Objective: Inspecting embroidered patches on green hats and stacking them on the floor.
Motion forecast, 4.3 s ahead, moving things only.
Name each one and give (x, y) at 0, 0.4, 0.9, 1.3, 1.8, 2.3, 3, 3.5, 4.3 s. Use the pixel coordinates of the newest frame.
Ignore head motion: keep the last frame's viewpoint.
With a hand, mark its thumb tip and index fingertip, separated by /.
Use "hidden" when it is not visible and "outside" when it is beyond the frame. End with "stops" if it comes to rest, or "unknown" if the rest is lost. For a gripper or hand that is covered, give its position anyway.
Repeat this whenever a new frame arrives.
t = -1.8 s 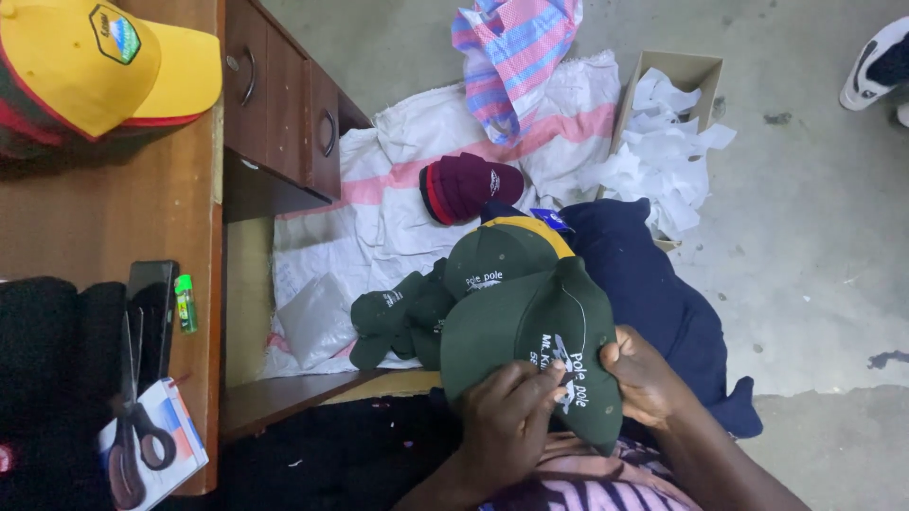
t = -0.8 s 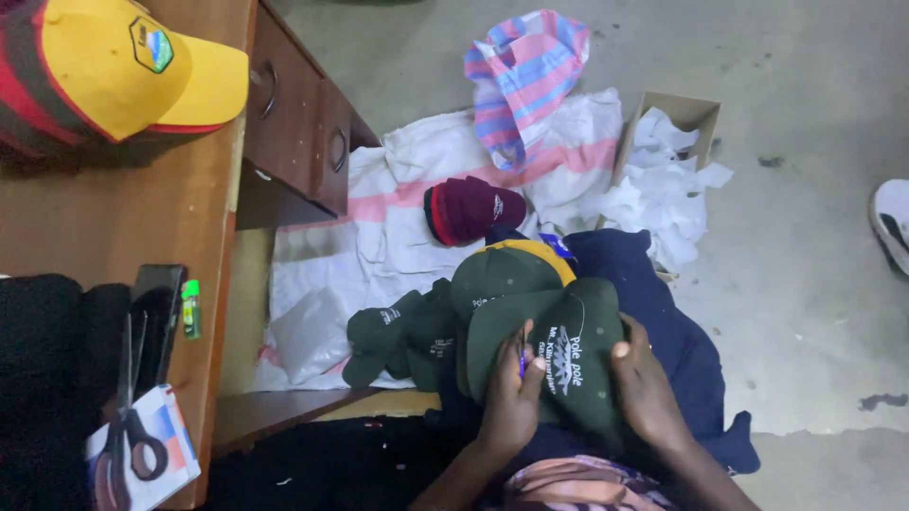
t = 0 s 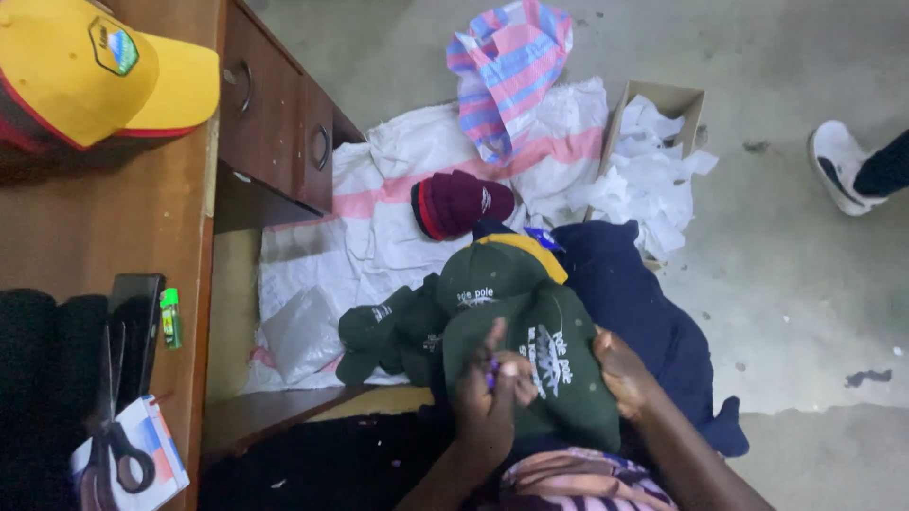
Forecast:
green embroidered cap: (531, 362) (533, 363) (535, 365) (536, 366) (537, 371) (538, 363) (535, 329) (535, 327) (541, 323)
left hand: (510, 377)/(520, 357) (561, 410)/(554, 366) (563, 418)/(562, 374) (563, 420)/(560, 379) (562, 414)/(561, 377) (566, 417)/(557, 377) (565, 412)/(548, 371) (565, 400)/(553, 371) (558, 401)/(545, 371)
right hand: (607, 342)/(555, 337) (597, 347)/(560, 341) (610, 360)/(564, 350) (605, 369)/(568, 357) (608, 362)/(566, 353) (619, 353)/(564, 340) (623, 373)/(568, 333) (623, 368)/(563, 337) (629, 370)/(573, 332)

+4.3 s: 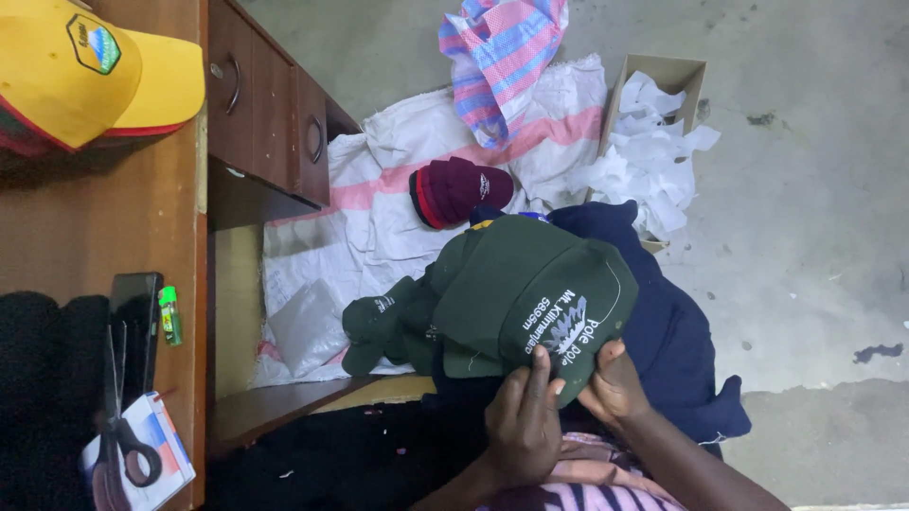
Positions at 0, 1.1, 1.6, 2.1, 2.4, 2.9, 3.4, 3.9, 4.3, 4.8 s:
green embroidered cap: (537, 305) (540, 306) (535, 306) (544, 307) (541, 307) (540, 315) (526, 346) (529, 341) (534, 343) (543, 355)
small purple thread snips: hidden hidden hidden hidden hidden (522, 384) (477, 365) (493, 366) (505, 367) (519, 367)
left hand: (555, 384)/(540, 354) (562, 388)/(547, 357) (558, 383)/(548, 353) (557, 382)/(541, 355) (558, 380)/(543, 353) (553, 397)/(539, 344) (508, 346)/(495, 301) (543, 375)/(548, 340) (540, 379)/(549, 343) (541, 375)/(528, 325)
right hand: (626, 350)/(570, 314) (625, 353)/(574, 308) (622, 351)/(570, 308) (632, 360)/(577, 312) (630, 360)/(573, 316) (631, 363)/(573, 319) (621, 334)/(564, 341) (606, 329)/(573, 341) (610, 333)/(572, 355) (614, 333)/(568, 355)

